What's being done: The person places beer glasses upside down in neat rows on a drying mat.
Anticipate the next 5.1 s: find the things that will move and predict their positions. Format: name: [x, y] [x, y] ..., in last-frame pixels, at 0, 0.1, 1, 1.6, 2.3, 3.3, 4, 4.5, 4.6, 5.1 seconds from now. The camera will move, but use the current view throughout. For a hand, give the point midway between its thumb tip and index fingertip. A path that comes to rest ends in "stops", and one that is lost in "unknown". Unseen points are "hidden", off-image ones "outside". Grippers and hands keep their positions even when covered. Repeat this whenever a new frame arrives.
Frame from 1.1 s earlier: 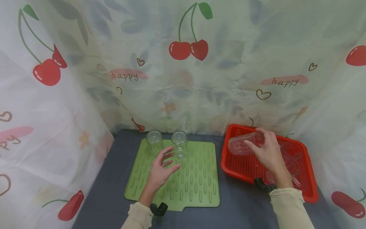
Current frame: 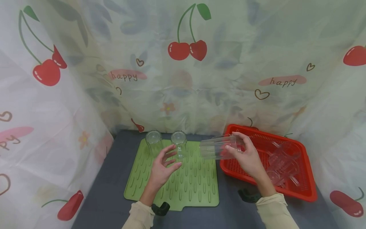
clear glass beer mug: [219, 148] [216, 150] [198, 158] [192, 162] [191, 162] [191, 165] [191, 161] [190, 157] [191, 155] [193, 146]
left hand: [178, 153] [179, 153] [182, 153] [183, 154] [184, 155] [188, 158] [184, 151] [187, 147] [187, 146] [192, 138]
right hand: [227, 139] [225, 140] [211, 148] [205, 152] [202, 152] [205, 154] [211, 153] [219, 150] [221, 150] [224, 149]

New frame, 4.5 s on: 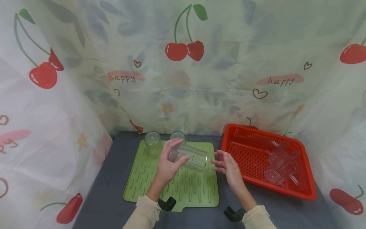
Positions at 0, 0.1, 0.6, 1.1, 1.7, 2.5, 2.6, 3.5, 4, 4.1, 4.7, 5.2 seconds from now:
clear glass beer mug: [189, 157] [190, 156] [192, 146] [199, 143] [202, 142] [205, 144] stops
left hand: [186, 147] [186, 147] [191, 139] [201, 136] [208, 136] stops
right hand: [218, 150] [220, 150] [223, 149] [227, 148] [229, 149] [232, 150] [232, 149] [237, 151] [240, 149] [241, 149] [246, 147] [258, 144]

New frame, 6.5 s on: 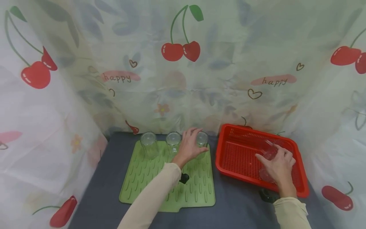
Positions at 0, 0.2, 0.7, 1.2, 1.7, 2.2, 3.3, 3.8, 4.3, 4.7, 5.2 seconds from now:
clear glass beer mug: [274, 170] [274, 170] [274, 170] [274, 170] [274, 170] [273, 170] [266, 161] [256, 151] [243, 148] [231, 150] [219, 155]
left hand: [205, 138] [205, 138] [204, 140] [203, 143] [202, 150] [200, 152] [194, 148] stops
right hand: [263, 149] [264, 149] [270, 150] [271, 153] [271, 155] [270, 156] [267, 146] [259, 142] [251, 141] [242, 142] [231, 148]

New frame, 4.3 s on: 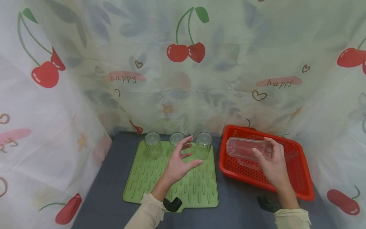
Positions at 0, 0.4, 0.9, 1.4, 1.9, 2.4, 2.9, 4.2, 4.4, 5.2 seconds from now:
clear glass beer mug: [248, 149] [236, 151] [223, 155] [210, 158] [206, 160] [202, 160] [198, 160] [169, 160] [166, 160] [163, 167]
left hand: [196, 147] [197, 146] [199, 148] [201, 151] [199, 149] [197, 151] [194, 155] [174, 152] [172, 154] [169, 158]
right hand: [256, 143] [246, 144] [235, 149] [223, 151] [217, 153] [216, 152] [215, 154] [239, 152] [241, 152] [249, 151]

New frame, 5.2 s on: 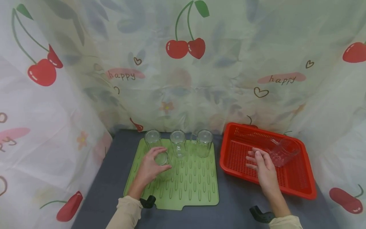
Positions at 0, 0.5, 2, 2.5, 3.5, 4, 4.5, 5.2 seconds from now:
clear glass beer mug: [284, 153] [284, 153] [284, 153] [284, 153] [283, 153] [280, 153] [276, 154] [272, 149]
left hand: [170, 156] [171, 158] [170, 155] [174, 155] [185, 164] stops
right hand: [250, 149] [252, 149] [272, 138] [274, 139] [275, 139] [279, 142] [276, 145] [274, 141]

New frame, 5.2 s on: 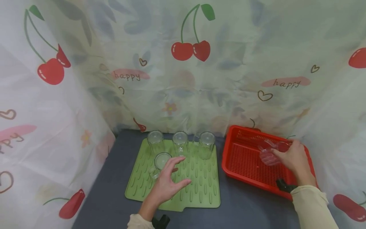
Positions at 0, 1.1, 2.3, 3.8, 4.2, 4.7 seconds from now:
clear glass beer mug: [275, 153] [263, 145] [234, 149] [205, 160] [203, 162] [201, 162]
left hand: [189, 166] [190, 166] [189, 157] [200, 156] stops
right hand: [277, 145] [268, 138] [246, 145] [219, 156] [216, 157] [214, 158]

